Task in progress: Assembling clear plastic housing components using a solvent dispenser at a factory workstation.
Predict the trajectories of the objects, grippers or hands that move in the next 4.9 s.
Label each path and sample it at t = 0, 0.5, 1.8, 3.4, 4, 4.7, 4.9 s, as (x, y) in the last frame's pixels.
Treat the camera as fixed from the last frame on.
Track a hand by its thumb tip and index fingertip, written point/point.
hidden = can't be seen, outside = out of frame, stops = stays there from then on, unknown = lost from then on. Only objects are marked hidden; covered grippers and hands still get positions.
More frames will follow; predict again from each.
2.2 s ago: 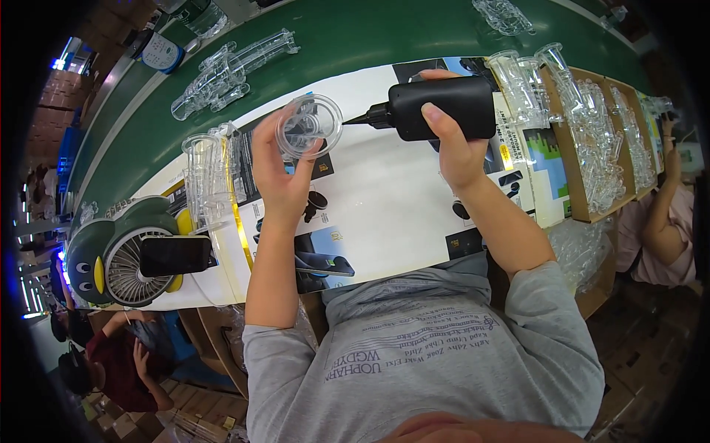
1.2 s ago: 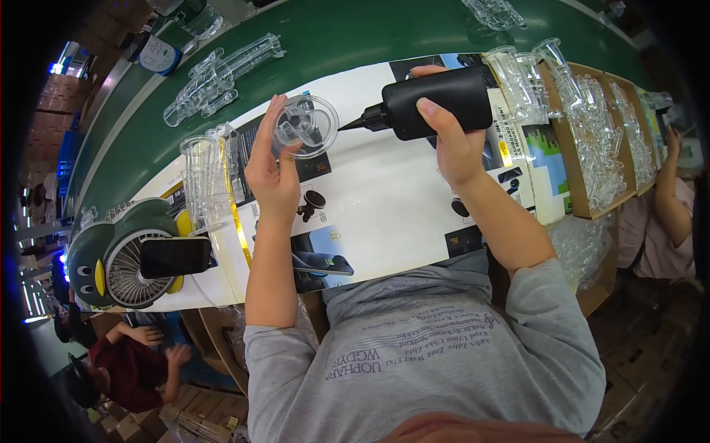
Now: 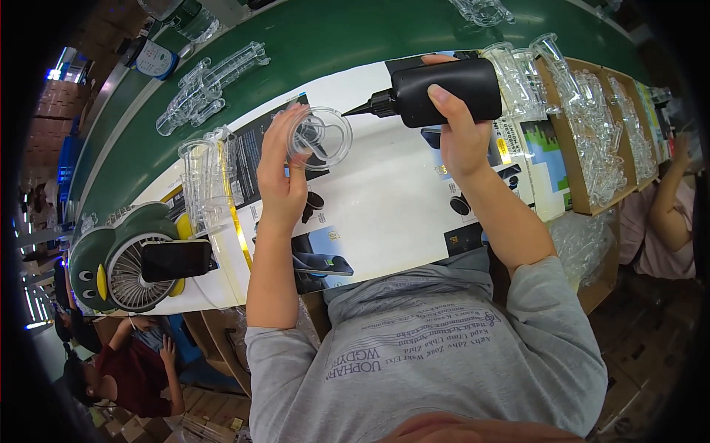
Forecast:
black solvent dispenser bottle: (437, 95) (439, 95) (424, 108) (403, 82) (385, 98) stops
clear flanged plastic tube: (316, 138) (317, 138) (297, 129) (279, 136) (311, 135) (381, 92) (428, 58)
left hand: (300, 148)/(301, 112) (300, 150)/(302, 113) (311, 144)/(276, 122) (277, 133)/(245, 120) (274, 132)/(278, 107) (283, 157)/(290, 120) (281, 152)/(290, 121)

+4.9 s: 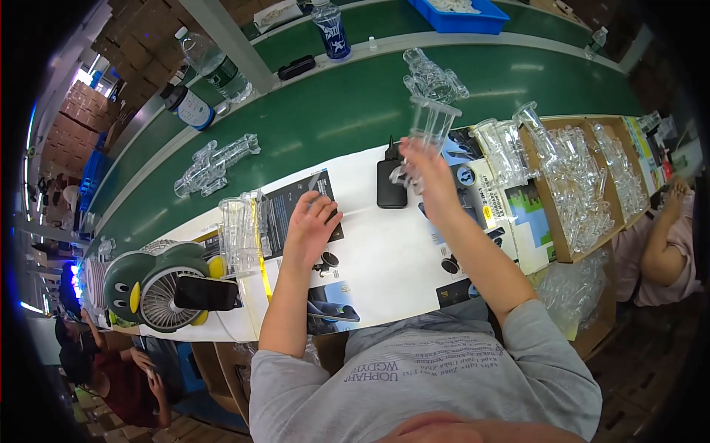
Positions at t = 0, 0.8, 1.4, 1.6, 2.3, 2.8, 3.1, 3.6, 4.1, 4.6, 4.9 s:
clear flanged plastic tube: (424, 142) (440, 79) (348, 246) (348, 260) (387, 186) (365, 205) (365, 215) (363, 213) stops
large clear plastic housing: (433, 78) (394, 85) (318, 184) (300, 194) (295, 189) stops
left hand: (307, 218)/(314, 192) (323, 195)/(328, 183) (307, 185)/(340, 173) (277, 189)/(309, 174) (269, 189)/(293, 170) (268, 197)/(289, 177) (277, 196)/(288, 177) (287, 195)/(279, 174) (293, 198)/(282, 175) stops
right hand: (405, 154)/(403, 141) (428, 82)/(421, 81) (362, 236)/(338, 219) (358, 244)/(340, 229) (382, 206)/(390, 169) (370, 233)/(373, 185) (371, 241)/(372, 192) (370, 237)/(368, 192) (368, 237)/(366, 192) (369, 238)/(365, 191) (367, 236)/(360, 191)

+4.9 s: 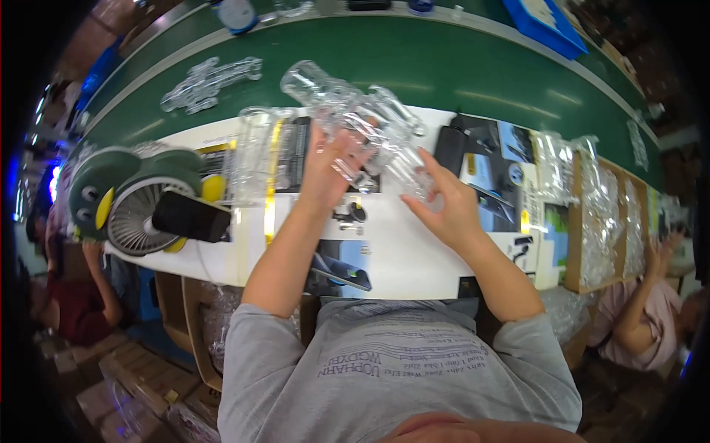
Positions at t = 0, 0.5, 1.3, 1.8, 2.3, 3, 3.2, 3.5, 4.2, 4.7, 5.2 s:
clear flanged plastic tube: (412, 174) (422, 185) (414, 214) (409, 223) (414, 219) (415, 225) (415, 225) (417, 227) (412, 220) (413, 228) (426, 207)
large clear plastic housing: (351, 114) (367, 118) (349, 158) (347, 163) (352, 157) (353, 150) (350, 152) (348, 154) (352, 150) (352, 156) (369, 124)
left hand: (348, 132)/(334, 100) (344, 127)/(342, 92) (301, 112)/(327, 111) (301, 115)/(338, 123) (306, 115)/(333, 113) (330, 126)/(337, 98) (328, 127)/(335, 102) (327, 131)/(334, 103) (321, 116)/(335, 110) (322, 123)/(341, 116) (329, 113)/(353, 103)
right hand: (410, 201)/(423, 149) (418, 203)/(427, 159) (413, 231)/(405, 189) (408, 235)/(401, 196) (409, 232)/(400, 197) (411, 235)/(400, 192) (411, 238)/(400, 194) (414, 241)/(399, 193) (410, 230)/(399, 188) (403, 239)/(394, 199) (411, 208)/(406, 174)

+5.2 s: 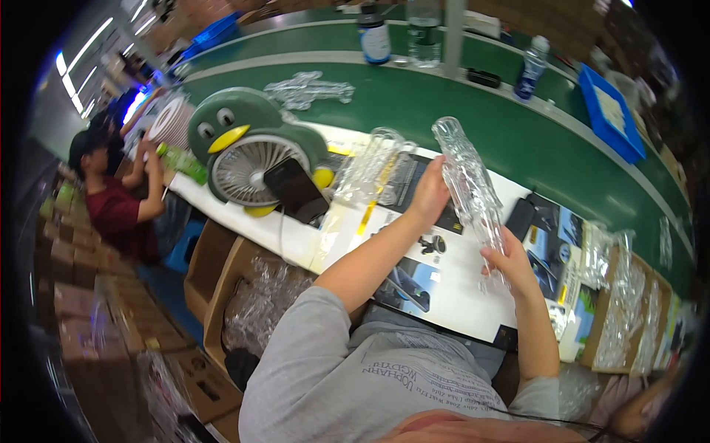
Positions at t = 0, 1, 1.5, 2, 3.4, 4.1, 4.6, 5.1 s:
black solvent dispenser bottle: (519, 218) (519, 218) (519, 218) (519, 218) (516, 220) (556, 205) (558, 218) (549, 232)
clear flanged plastic tube: (493, 253) (520, 158) (522, 140) (515, 139) stops
large clear plastic housing: (466, 177) (468, 130) (476, 129) (468, 124) stops
clear flanged plastic tube: (369, 163) (369, 163) (369, 163) (369, 163) (450, 161) (474, 197) (455, 185) (460, 193)
left hand: (437, 158)/(455, 157) (466, 173)/(473, 173) (469, 176)/(475, 176) (466, 174)/(472, 175) (448, 173)/(463, 156) (469, 212)/(486, 186) (467, 202)/(452, 166) (479, 210)/(464, 170)
right hand: (482, 251)/(482, 226) (515, 162)/(519, 153) (527, 157)/(523, 132) (503, 191)/(497, 170) (523, 223)/(510, 210) (539, 215)/(565, 193) (563, 214)/(559, 200) (544, 230)/(551, 207)

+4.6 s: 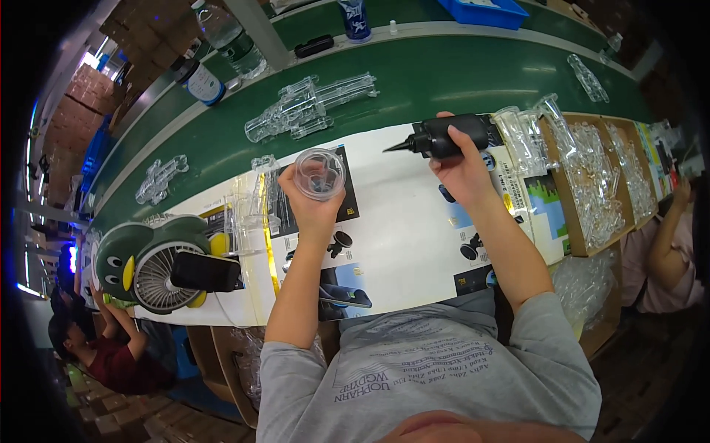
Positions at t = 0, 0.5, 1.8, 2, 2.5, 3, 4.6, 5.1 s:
black solvent dispenser bottle: (449, 136) (437, 164) (438, 165) (438, 164) (444, 162) (443, 176) (448, 162) (448, 158)
clear flanged plastic tube: (319, 177) (328, 182) (342, 180) (342, 180) (342, 180) (342, 180) (347, 172) (346, 171)
left hand: (343, 183)/(305, 162) (358, 184)/(319, 157) (364, 185)/(338, 161) (363, 186)/(338, 161) (363, 186)/(339, 161) (363, 186)/(338, 162) (358, 187)/(333, 160) (347, 184)/(330, 156)
right hand: (451, 129)/(441, 115) (429, 166)/(427, 134) (431, 164)/(423, 140) (432, 161)/(424, 139) (437, 159)/(431, 136) (433, 178)/(433, 146) (439, 161)/(439, 134) (441, 157)/(438, 131)

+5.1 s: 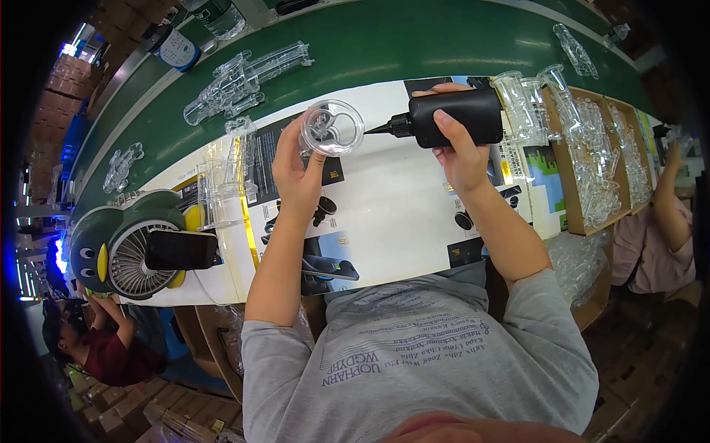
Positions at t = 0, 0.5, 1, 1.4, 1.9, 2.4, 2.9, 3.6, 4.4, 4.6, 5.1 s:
black solvent dispenser bottle: (449, 119) (451, 117) (451, 117) (453, 116) (454, 116) (455, 117) (454, 118) (453, 118) (451, 126) (449, 128) (444, 135)
clear flanged plastic tube: (331, 130) (331, 131) (331, 136) (332, 144) (331, 160) (334, 171) (338, 176) (340, 180) (345, 202) (346, 210) (349, 222)
left hand: (332, 144)/(312, 114) (323, 141)/(313, 114) (319, 143)/(311, 115) (318, 144)/(312, 117) (317, 145)/(321, 134) (324, 155)/(329, 145) (333, 161)/(337, 152) (334, 162)/(343, 156) (340, 178)/(348, 179) (342, 188)/(350, 187) (348, 203)/(357, 203)
right hand: (441, 116)/(437, 88) (442, 116)/(438, 88) (442, 115)/(438, 88) (446, 113)/(440, 86) (447, 115)/(439, 88) (448, 115)/(439, 89) (444, 118)/(437, 90) (446, 119)/(437, 90) (444, 130)/(430, 99) (439, 134)/(425, 103) (434, 143)/(418, 112)

